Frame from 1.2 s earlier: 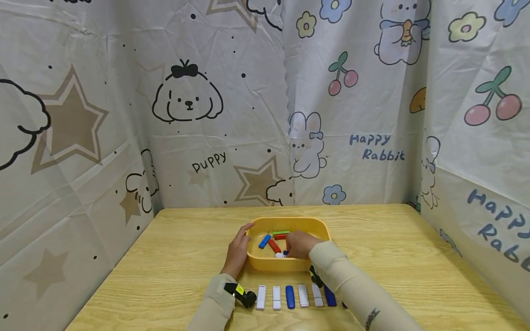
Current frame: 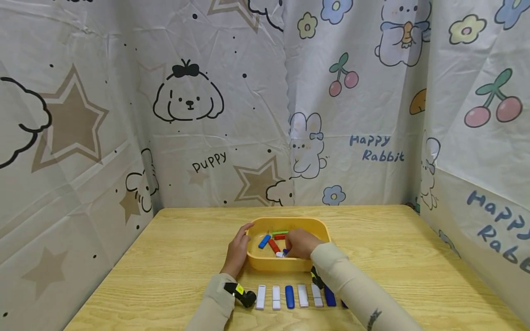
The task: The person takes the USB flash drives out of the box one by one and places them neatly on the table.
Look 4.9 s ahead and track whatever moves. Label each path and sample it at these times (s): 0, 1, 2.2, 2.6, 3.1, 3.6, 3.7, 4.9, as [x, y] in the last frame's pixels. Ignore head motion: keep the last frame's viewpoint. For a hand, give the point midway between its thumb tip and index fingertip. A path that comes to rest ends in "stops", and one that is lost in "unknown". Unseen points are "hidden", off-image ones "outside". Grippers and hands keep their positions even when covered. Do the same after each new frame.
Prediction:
dark blue USB flash drive: [286, 252] [305, 239] [338, 276] [346, 290] [352, 310] [355, 318] [355, 320] [355, 326]
right hand: [281, 251] [297, 238] [325, 268] [332, 279] [339, 295] [341, 301] [341, 302] [343, 308]

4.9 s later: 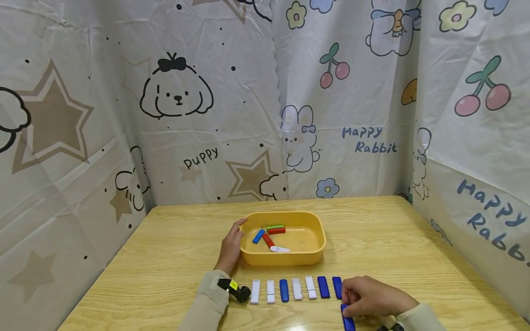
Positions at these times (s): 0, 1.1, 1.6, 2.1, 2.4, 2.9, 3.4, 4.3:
right hand: [335, 301] [343, 310] [342, 308] [335, 296] [325, 283] [306, 257] [293, 238] [272, 245]

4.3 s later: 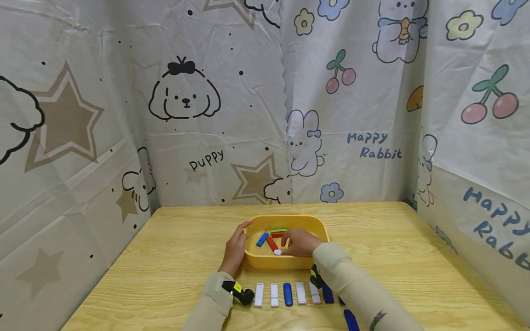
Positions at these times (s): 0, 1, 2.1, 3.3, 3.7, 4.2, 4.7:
white USB flash drive: [280, 252] [280, 252] [281, 250] [287, 235] [297, 236] [311, 251] [323, 275]
right hand: [276, 248] [278, 250] [278, 249] [283, 236] [292, 238] [302, 247] [311, 269]

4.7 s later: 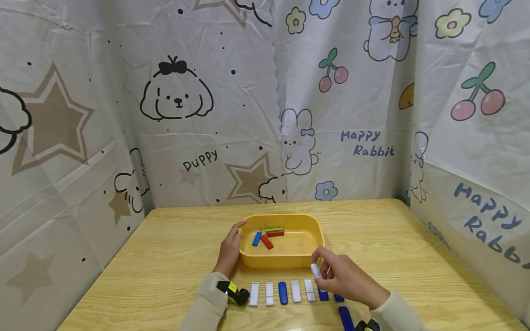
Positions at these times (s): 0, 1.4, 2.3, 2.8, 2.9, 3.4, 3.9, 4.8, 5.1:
white USB flash drive: [317, 273] [328, 308] [330, 315] stops
right hand: [305, 267] [317, 291] [317, 298] [318, 300] [318, 301] [317, 301] [317, 300] [308, 273] [300, 257]

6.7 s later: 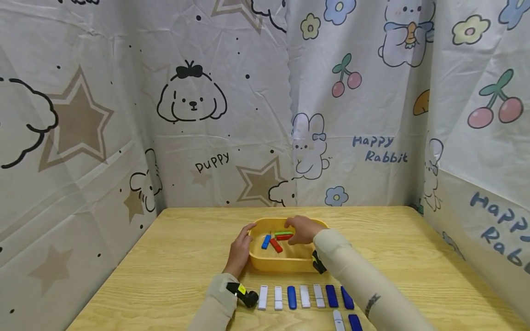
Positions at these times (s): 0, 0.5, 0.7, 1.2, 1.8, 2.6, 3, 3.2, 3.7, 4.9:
green USB flash drive: [283, 234] [283, 234] [281, 233] [282, 234] [285, 236] [290, 240] [293, 241] [295, 241] [304, 235] [325, 286]
right hand: [280, 233] [277, 235] [276, 237] [276, 240] [280, 238] [283, 239] [286, 238] [288, 237] [296, 231] [316, 274]

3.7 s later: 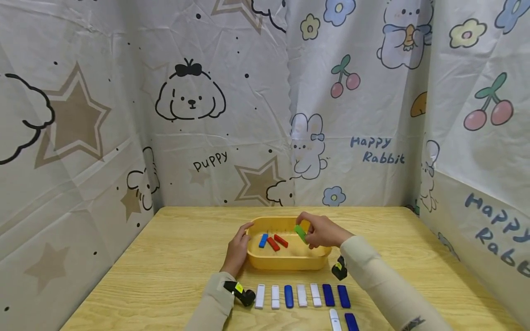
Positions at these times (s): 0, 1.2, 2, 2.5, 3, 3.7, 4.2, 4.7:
green USB flash drive: [302, 234] [323, 285] [321, 304] [322, 314] [323, 320] stops
right hand: [294, 230] [314, 274] [313, 290] [313, 297] [314, 303] stops

